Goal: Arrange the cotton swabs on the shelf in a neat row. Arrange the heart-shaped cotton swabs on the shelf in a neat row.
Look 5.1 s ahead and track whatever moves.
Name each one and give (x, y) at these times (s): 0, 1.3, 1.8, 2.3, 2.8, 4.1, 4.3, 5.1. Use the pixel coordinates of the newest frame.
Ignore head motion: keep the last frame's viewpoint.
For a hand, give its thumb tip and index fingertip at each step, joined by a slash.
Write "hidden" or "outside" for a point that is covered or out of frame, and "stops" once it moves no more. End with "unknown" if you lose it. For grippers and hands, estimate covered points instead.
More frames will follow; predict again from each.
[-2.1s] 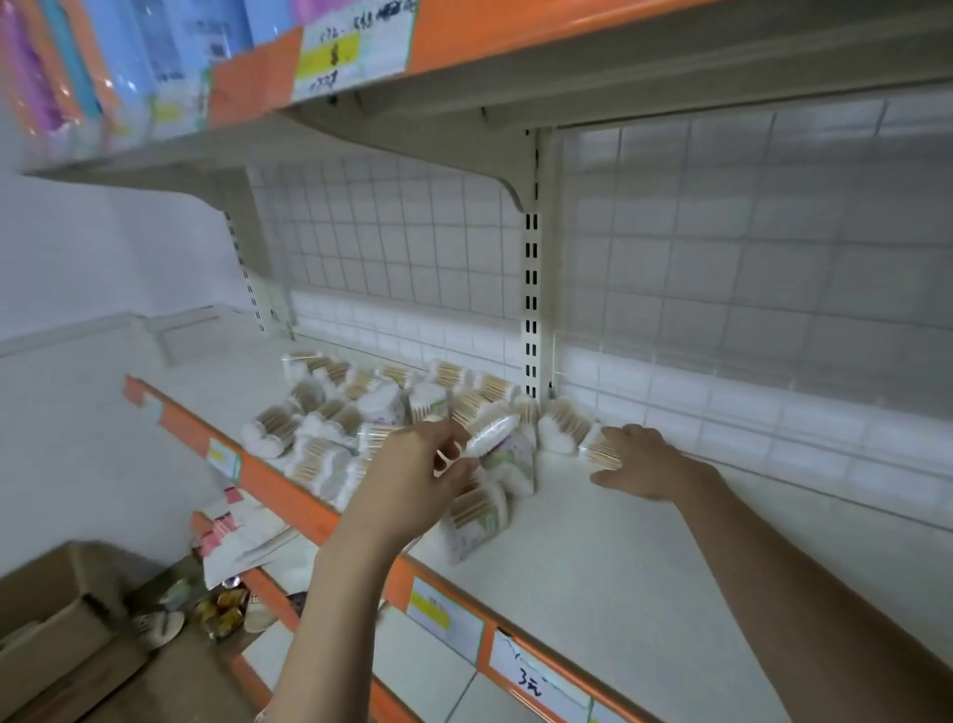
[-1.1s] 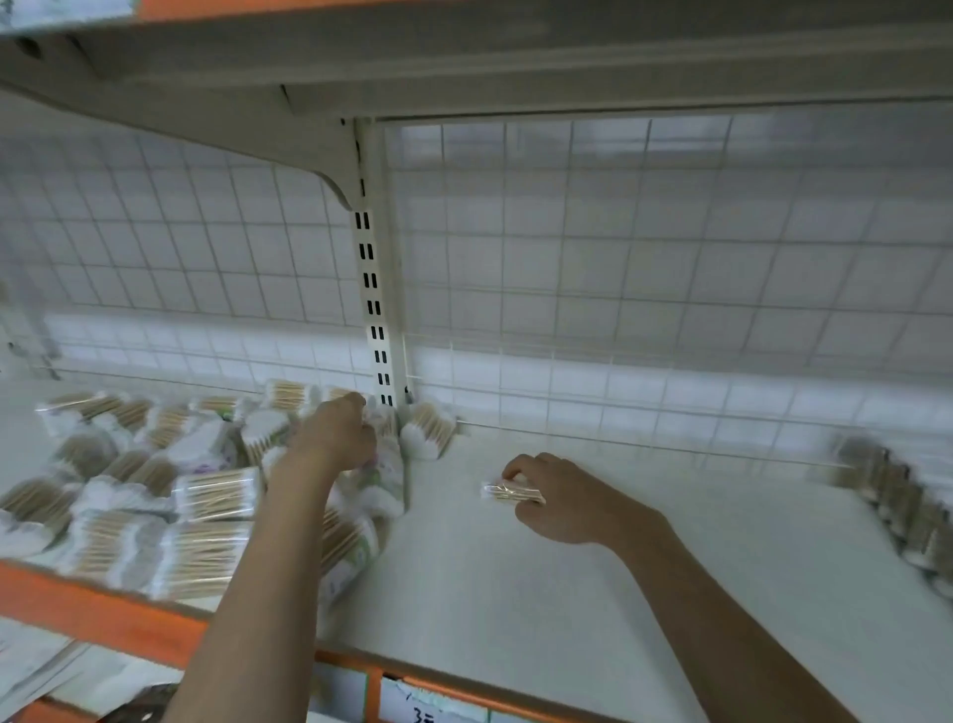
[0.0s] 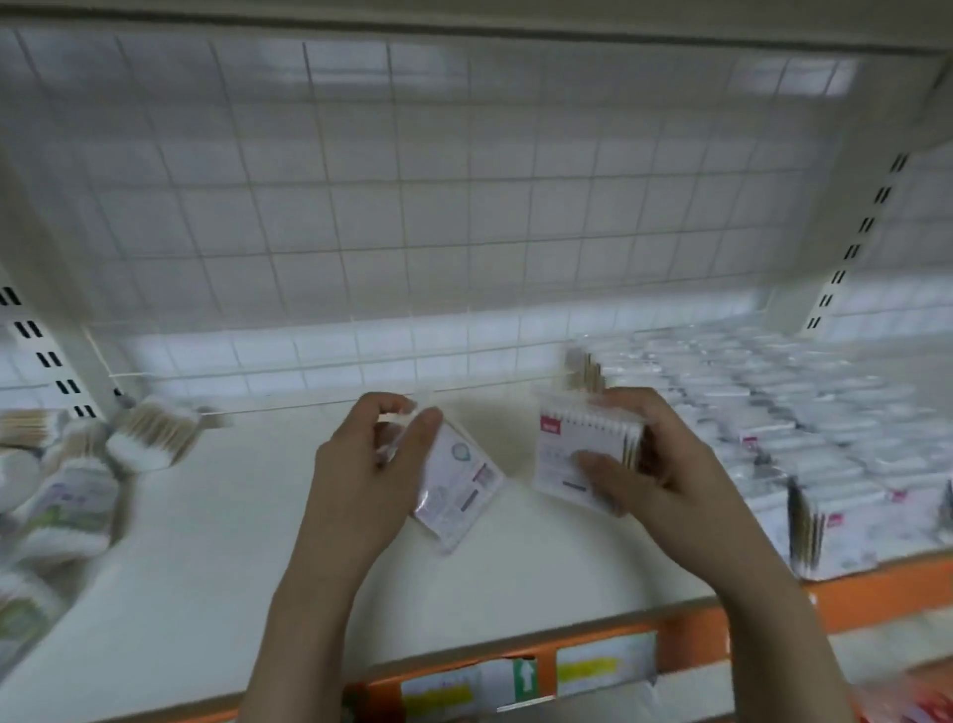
flat cotton swab packet: (451, 480) (677, 513) (598, 437) (529, 364) (553, 364) hidden hidden hidden
flat cotton swab packet: (584, 455) (799, 556) (735, 493) (601, 371) (596, 396) (575, 378) hidden hidden
left hand: (428, 408)/(424, 412) (674, 452)/(661, 465) (595, 390)/(585, 388) (513, 346)/(538, 336) (566, 350)/(557, 347) (447, 360)/(448, 358) (398, 401)/(398, 393) outside
right hand: (579, 454)/(591, 412) (790, 542)/(794, 512) (711, 480)/(706, 442) (594, 358)/(579, 340) (596, 381)/(592, 372) (552, 342)/(544, 330) (489, 350)/(483, 337) (52, 521)/(93, 496)

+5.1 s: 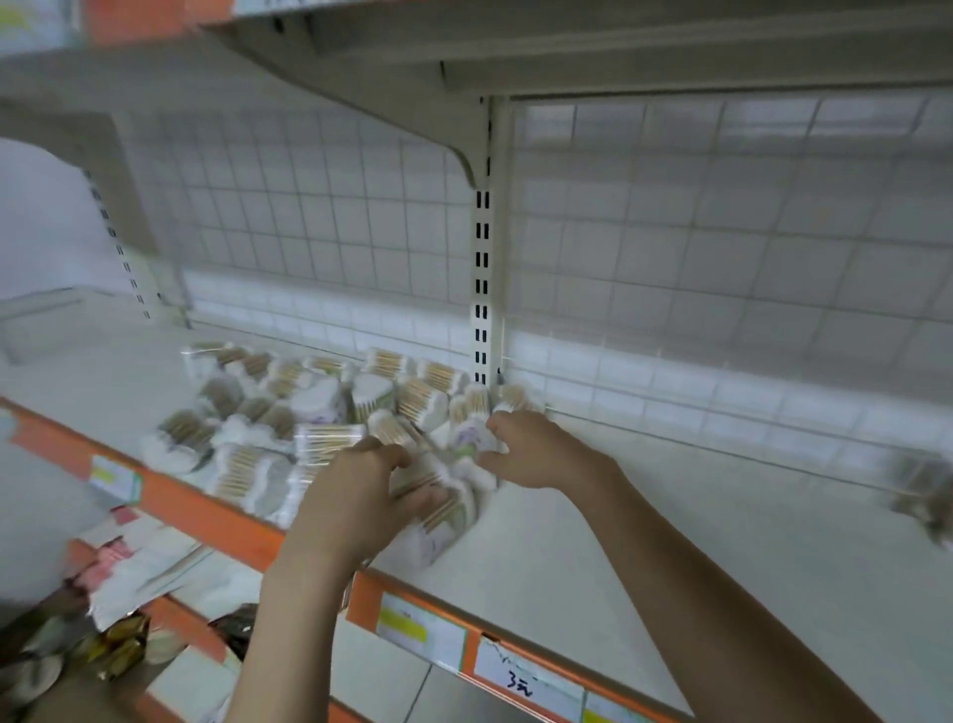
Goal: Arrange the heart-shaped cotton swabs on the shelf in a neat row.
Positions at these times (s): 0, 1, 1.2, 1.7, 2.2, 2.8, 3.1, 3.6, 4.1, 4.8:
heart-shaped cotton swab box: (439, 519) (482, 489) (512, 491) (523, 488) (523, 493) (544, 492) (588, 484) (611, 485) (643, 481) (765, 471)
heart-shaped cotton swab box: (474, 444) (549, 452) (582, 456) (610, 468) (617, 475) (635, 477) (652, 484) (662, 492) hidden hidden
left hand: (447, 484)/(415, 449) (490, 492)/(468, 474) (517, 493)/(489, 491) (529, 481)/(515, 448) (527, 484)/(519, 446) (540, 450)/(549, 454) (606, 435)/(578, 439) (579, 434)/(559, 451) (520, 465)/(512, 464) (583, 481)/(573, 481)
right hand: (477, 454)/(493, 445) (532, 439)/(556, 405) (565, 447)/(588, 415) (597, 504)/(622, 433) (611, 508)/(635, 440) (630, 514)/(660, 446) (645, 517)/(675, 448) (628, 507)/(662, 437) (643, 474)/(644, 429) (776, 461)/(778, 424)

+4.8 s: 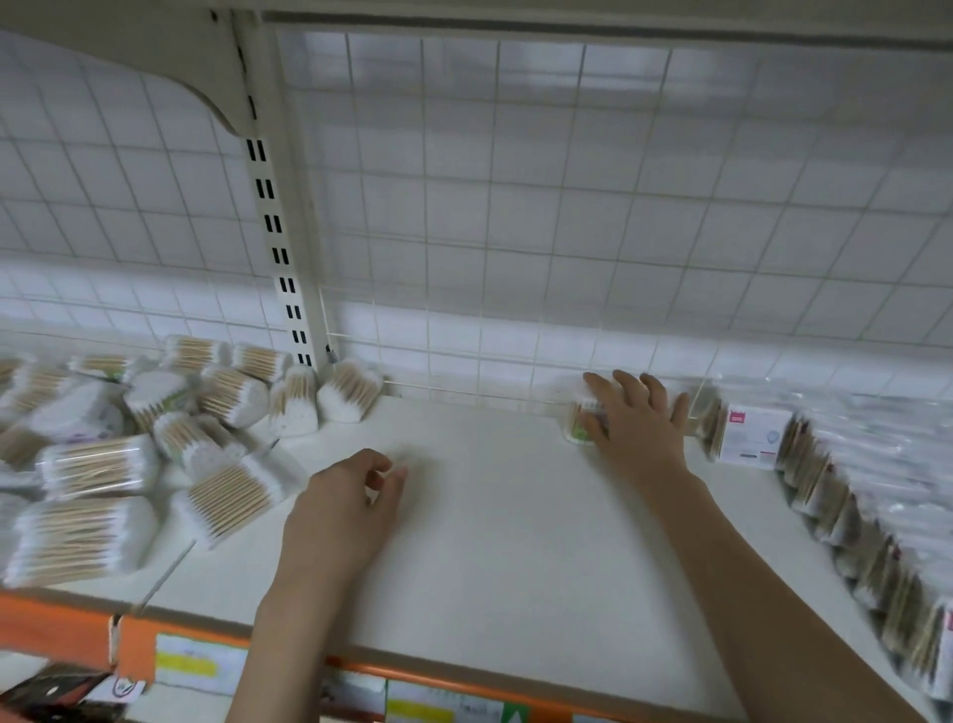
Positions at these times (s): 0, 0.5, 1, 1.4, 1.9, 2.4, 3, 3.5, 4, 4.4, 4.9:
heart-shaped cotton swab box: (350, 391) (350, 391) (350, 391) (336, 389) (335, 393) (359, 412) (359, 411) (362, 413) (381, 406) (503, 418) (645, 448)
heart-shaped cotton swab box: (295, 401) (295, 401) (295, 401) (295, 401) (295, 401) (295, 401) (297, 389) (298, 378) (335, 411) (454, 424) (587, 438)
left hand: (399, 461)/(393, 462) (396, 487)/(388, 486) (318, 508)/(301, 481) (239, 505)/(221, 464) (261, 473)/(241, 443) (286, 450)/(277, 421) (322, 365)/(288, 368) (310, 378)/(274, 356) (347, 425)/(321, 378) (469, 444)/(436, 378) (601, 461)/(570, 396)
right hand: (588, 408)/(591, 373) (566, 413)/(573, 365) (396, 444)/(413, 381) (311, 420)/(330, 347) (318, 424)/(312, 349) (328, 453)/(344, 379) (356, 412)/(366, 374) (386, 420)/(389, 363) (372, 419)/(390, 368) (478, 435)/(506, 383) (624, 461)/(660, 418)

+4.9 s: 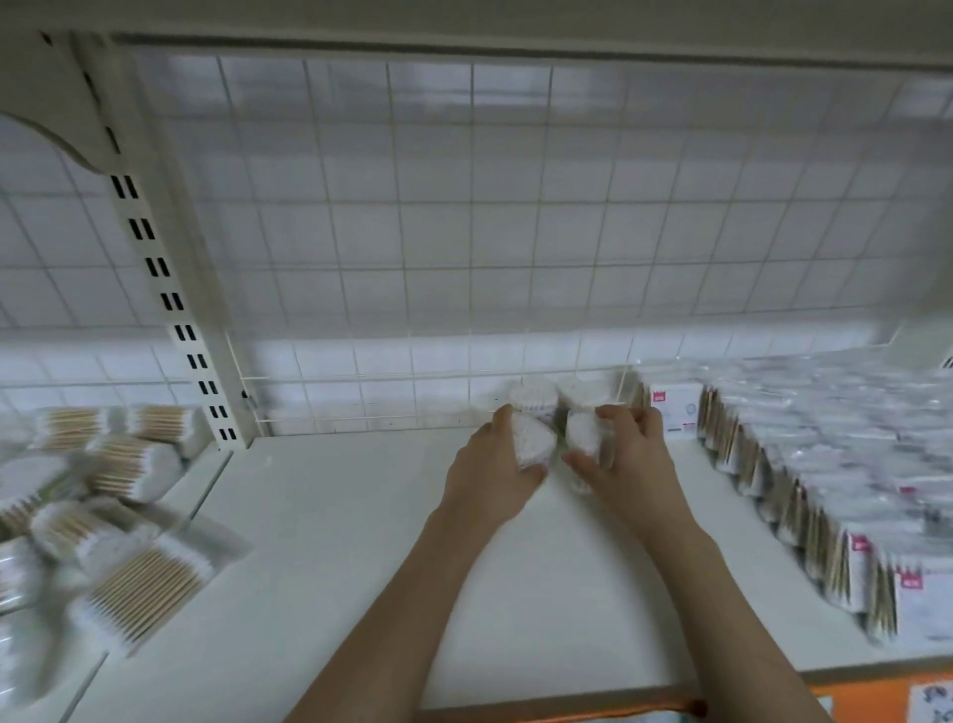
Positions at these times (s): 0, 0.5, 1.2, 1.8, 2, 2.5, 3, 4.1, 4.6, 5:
flat cotton swab packet: (144, 592) (144, 592) (144, 592) (112, 601) (109, 598) (119, 591) (149, 576) (419, 569) (438, 557) (506, 534)
heart-shaped cotton swab box: outside outside outside (14, 640) (35, 626) (16, 652) (99, 612) (302, 581) (335, 544) (396, 495)
left hand: (548, 462)/(510, 403) (562, 453)/(514, 393) (387, 480)/(360, 430) (62, 604)/(24, 561) (67, 638)/(1, 562) (19, 684)/(2, 570) (101, 630)/(95, 561) (333, 596)/(330, 512) (345, 555)/(357, 473) (387, 509)/(431, 469)
right hand: (569, 458)/(595, 410) (575, 456)/(600, 409) (446, 447)/(473, 390) (109, 591)/(171, 515) (84, 608)/(184, 541) (85, 625)/(181, 543) (157, 575)/(192, 499) (421, 570)/(445, 513) (441, 558)/(465, 493) (504, 537)/(529, 472)

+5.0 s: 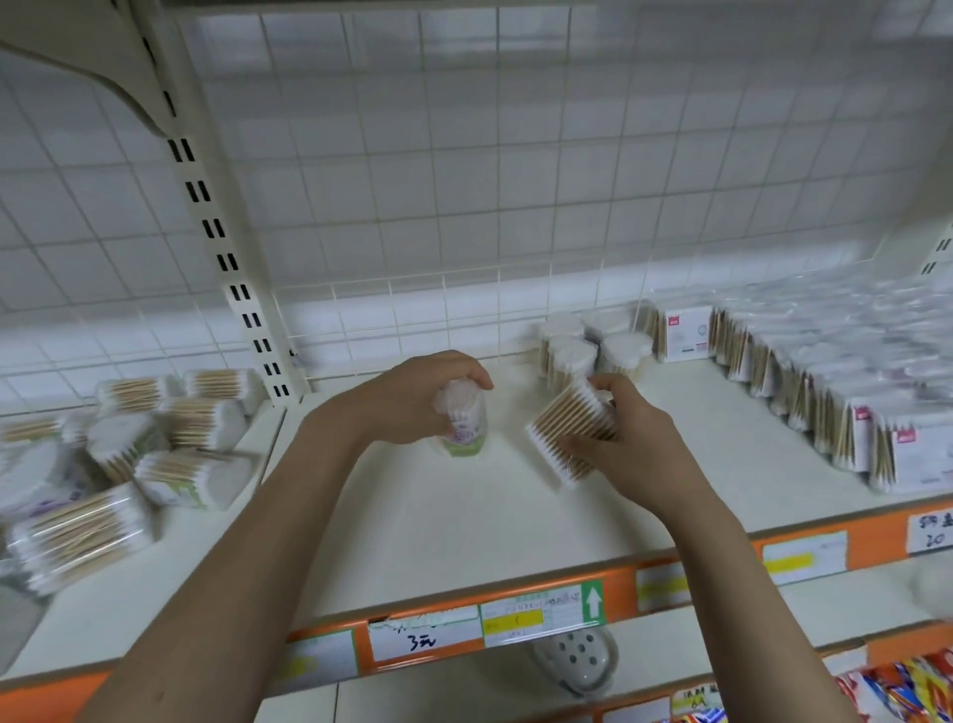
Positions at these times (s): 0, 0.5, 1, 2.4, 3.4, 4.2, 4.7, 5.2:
flat cotton swab packet: (570, 429) (661, 388) (720, 312) (702, 333) (699, 341) stops
heart-shaped cotton swab box: (462, 416) (523, 389) (531, 378) (534, 381) (515, 372) stops
heart-shaped cotton swab box: (80, 537) (80, 537) (80, 537) (80, 537) (80, 537) (112, 522) (122, 522) (142, 514)
heart-shaped cotton swab box: (194, 479) (194, 479) (194, 479) (194, 479) (194, 479) (184, 472) (231, 421) (335, 432)
left hand: (456, 428)/(491, 389) (520, 388)/(548, 354) (528, 368)/(532, 330) (551, 369)/(534, 337) (496, 397)/(483, 370) (103, 545)/(77, 485) (92, 543)/(80, 477) (164, 526)/(132, 461)
right hand: (565, 437)/(579, 382) (662, 395)/(671, 343) (727, 301)/(723, 291) (713, 312)/(676, 296) (542, 338)/(523, 318) (169, 506)/(197, 440) (227, 447)/(259, 424) (319, 455)/(352, 437)

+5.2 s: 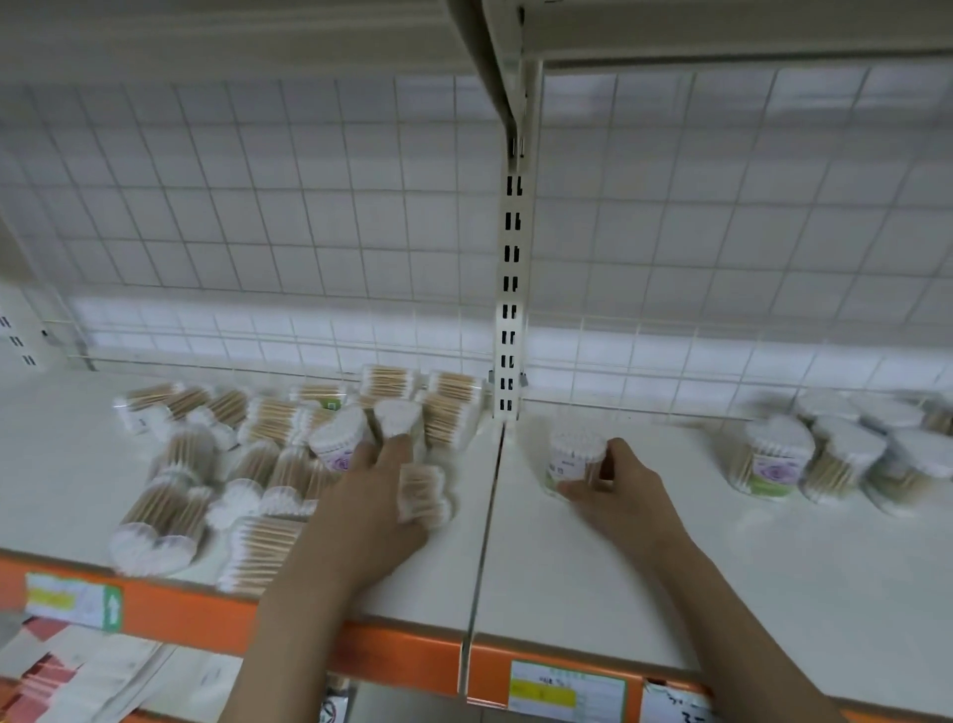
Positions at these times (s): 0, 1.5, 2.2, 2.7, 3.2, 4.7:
heart-shaped cotton swab box: (423, 495) (685, 489) (749, 464) (736, 452) (738, 454) hidden
heart-shaped cotton swab box: (576, 462) (725, 479) hidden hidden (793, 453) hidden
heart-shaped cotton swab box: (341, 438) (341, 438) (341, 438) (341, 438) (341, 438) (610, 458)
heart-shaped cotton swab box: (398, 422) (398, 422) (398, 422) (398, 422) (398, 422) (690, 460)
left hand: (451, 514)/(424, 446) (647, 504)/(654, 434) (654, 510)/(645, 454) (617, 510)/(606, 454) (486, 494)/(476, 439) (621, 454)/(603, 410)
right hand: (562, 482)/(591, 471) (687, 505)/(691, 469) (744, 463)/(754, 435) (722, 449)/(740, 408) (525, 440)/(534, 394) (680, 477)/(683, 431)

